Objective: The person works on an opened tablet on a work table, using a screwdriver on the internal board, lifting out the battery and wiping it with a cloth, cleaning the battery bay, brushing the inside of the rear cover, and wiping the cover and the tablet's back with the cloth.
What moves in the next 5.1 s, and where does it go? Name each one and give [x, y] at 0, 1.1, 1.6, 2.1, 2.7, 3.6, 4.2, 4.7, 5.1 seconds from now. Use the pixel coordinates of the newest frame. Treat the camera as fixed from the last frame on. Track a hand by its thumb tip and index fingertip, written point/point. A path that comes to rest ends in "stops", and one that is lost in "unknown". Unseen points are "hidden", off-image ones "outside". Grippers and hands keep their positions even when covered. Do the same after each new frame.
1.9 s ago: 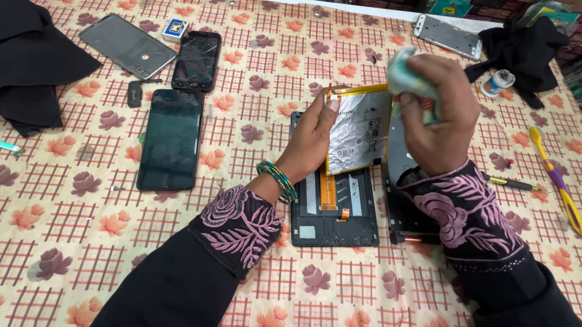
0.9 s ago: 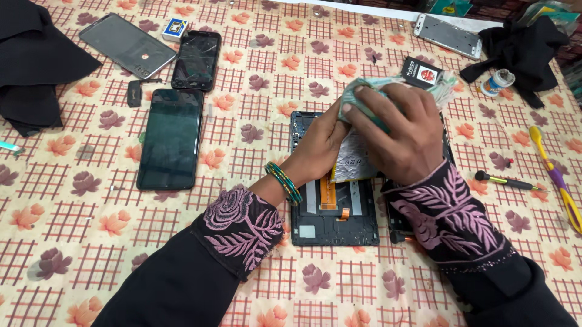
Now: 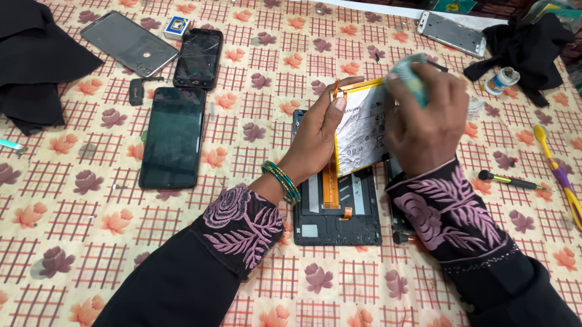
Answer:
yellow-edged silver tablet battery: [364, 127] [330, 108] [349, 101] [352, 99] [363, 122] [364, 98] [345, 97] [341, 92] [345, 96]
green and white cloth: [407, 78] [384, 128] [410, 94] [354, 136] [390, 117] [373, 125] [395, 110] [370, 123] [395, 111]
left hand: [343, 103]/[358, 86] [298, 82]/[310, 81] [312, 84]/[329, 68] [329, 103]/[338, 77] [361, 130]/[359, 82] [350, 116]/[353, 75] [322, 90]/[332, 68] [315, 89]/[324, 69] [320, 91]/[330, 72]
right hand: [392, 100]/[388, 84] [386, 140]/[377, 130] [404, 116]/[399, 93] [361, 159]/[346, 146] [390, 134]/[377, 115] [365, 147]/[349, 126] [391, 132]/[384, 121] [368, 141]/[363, 127] [381, 129]/[377, 116]

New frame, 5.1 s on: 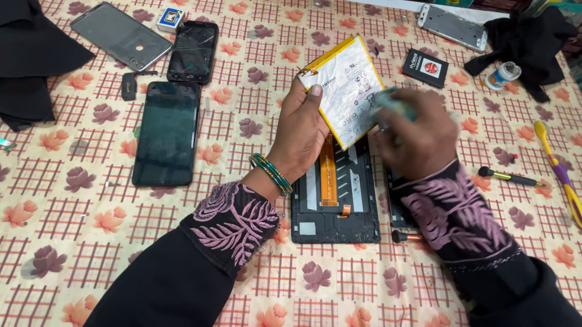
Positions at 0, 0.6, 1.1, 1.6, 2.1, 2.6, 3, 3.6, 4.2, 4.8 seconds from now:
yellow-edged silver tablet battery: [344, 91] [352, 92] [358, 124] [357, 135] [372, 127] [401, 101] [373, 111] [389, 97] [384, 93] [387, 98]
green and white cloth: [395, 106] [359, 121] [369, 103] [381, 96] [420, 85] [480, 68] [411, 101] [442, 81] [439, 84] [443, 82]
left hand: [318, 86]/[329, 66] [326, 91]/[340, 73] [342, 99]/[364, 87] [345, 104]/[368, 95] [358, 113]/[370, 93] [362, 122]/[391, 92] [347, 129]/[379, 91] [346, 121]/[378, 88] [350, 116]/[372, 85] [353, 118]/[374, 91]
right hand: [381, 125]/[376, 111] [362, 138]/[352, 124] [370, 124]/[360, 107] [372, 112]/[367, 96] [415, 102]/[405, 87] [481, 88]/[468, 64] [395, 106]/[394, 93] [427, 99]/[427, 74] [430, 102]/[425, 80] [419, 91]/[425, 77]

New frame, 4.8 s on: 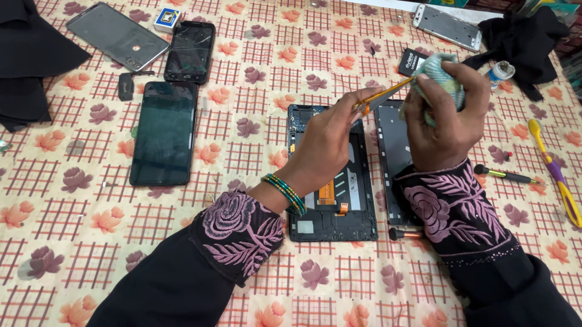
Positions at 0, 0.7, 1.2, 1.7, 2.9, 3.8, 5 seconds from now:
yellow-edged silver tablet battery: [384, 96] [345, 92] [357, 92] [390, 58] [369, 85] [376, 104] [383, 83]
green and white cloth: [438, 80] [390, 100] [349, 124] [457, 90] [394, 93] [410, 88] [418, 95]
left hand: [350, 116]/[371, 89] [323, 82]/[336, 66] [324, 86]/[347, 70] [332, 87]/[324, 68] [353, 113]/[357, 79] [364, 129]/[373, 82] [345, 127]/[368, 81]
right hand: [415, 90]/[421, 76] [380, 118]/[382, 105] [338, 146]/[338, 134] [425, 88]/[443, 76] [387, 110]/[396, 87] [392, 104]/[398, 80] [397, 118]/[395, 98]

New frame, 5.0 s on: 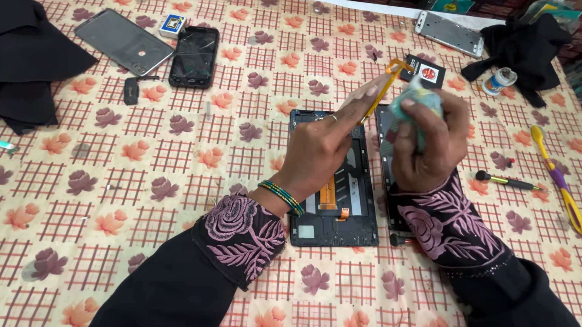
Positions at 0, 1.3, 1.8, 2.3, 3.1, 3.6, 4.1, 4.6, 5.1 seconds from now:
yellow-edged silver tablet battery: [384, 91] [377, 118] [383, 96] [364, 93] [304, 75] [262, 70] [251, 72] [246, 74] [251, 74]
green and white cloth: [418, 104] [415, 101] [377, 118] [350, 122] [445, 85] [383, 114] [382, 102] [358, 103] [333, 106]
left hand: [347, 134]/[369, 88] [359, 139]/[369, 100] [354, 115]/[369, 103] [334, 96]/[352, 95] [263, 70]/[282, 66] [262, 69]/[282, 66] [265, 77]/[285, 68] [261, 75]/[285, 69] [266, 74]/[288, 68]
right hand: [398, 125]/[396, 106] [402, 108]/[405, 94] [375, 132]/[374, 109] [352, 152]/[345, 132] [437, 93]/[448, 68] [392, 124]/[375, 104] [380, 118]/[373, 108] [366, 114]/[356, 109] [350, 115]/[335, 115]

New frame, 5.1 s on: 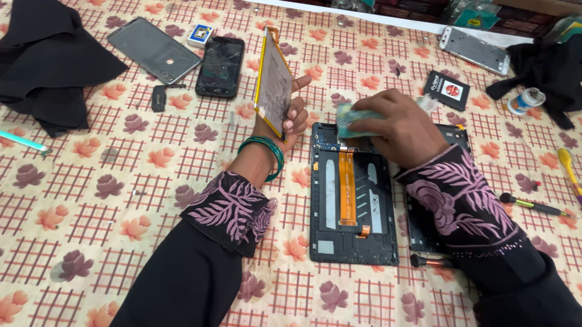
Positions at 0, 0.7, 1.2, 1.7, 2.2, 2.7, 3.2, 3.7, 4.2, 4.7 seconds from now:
green and white cloth: [355, 121] [328, 111] [344, 115] [340, 118] [334, 120] [344, 100] [334, 114] [339, 115] [404, 134] [396, 223]
right hand: [371, 130]/[356, 130] [341, 115]/[327, 115] [345, 138]/[339, 131] [348, 134]/[336, 130] [341, 133]/[331, 131] [350, 122]/[337, 117] [347, 129]/[336, 124] [354, 128]/[338, 124] [414, 142]/[396, 141] [387, 265]/[392, 228]

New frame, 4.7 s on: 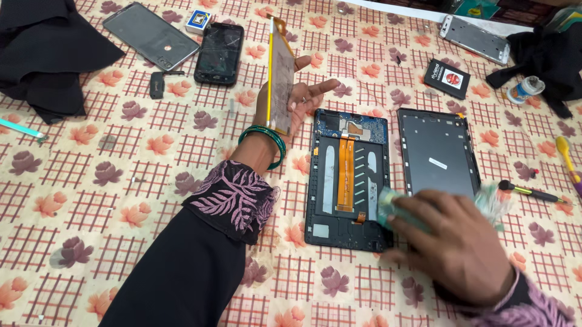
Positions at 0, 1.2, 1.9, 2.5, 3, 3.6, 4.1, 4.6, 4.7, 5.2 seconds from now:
yellow-edged silver tablet battery: [280, 76] [280, 75] [282, 75] [291, 73] [340, 108] [368, 144] [367, 164] [374, 152] [369, 158] [356, 179]
green and white cloth: [397, 209] [372, 149] [352, 164] [427, 223] [503, 262] hidden hidden hidden hidden hidden
small copper and black brush: [434, 249] [434, 249] [434, 249] [434, 249] [434, 249] [434, 249] [436, 260] stops
left hand: [290, 70]/[309, 58] [284, 66]/[305, 65] [282, 67]/[305, 66] [289, 64]/[308, 65] [299, 70]/[302, 81] [328, 109]/[326, 117] [316, 145]/[319, 133] [329, 146]/[331, 120] [322, 146]/[324, 121] [318, 163]/[319, 141]
right hand: [387, 250]/[392, 214] [377, 163]/[372, 146] [373, 183]/[355, 167] [447, 260]/[426, 235] [504, 260]/[503, 218] [393, 155]/[394, 116] [391, 174]/[396, 125] [398, 163]/[402, 116] [394, 167]/[397, 120] [379, 187]/[381, 142]

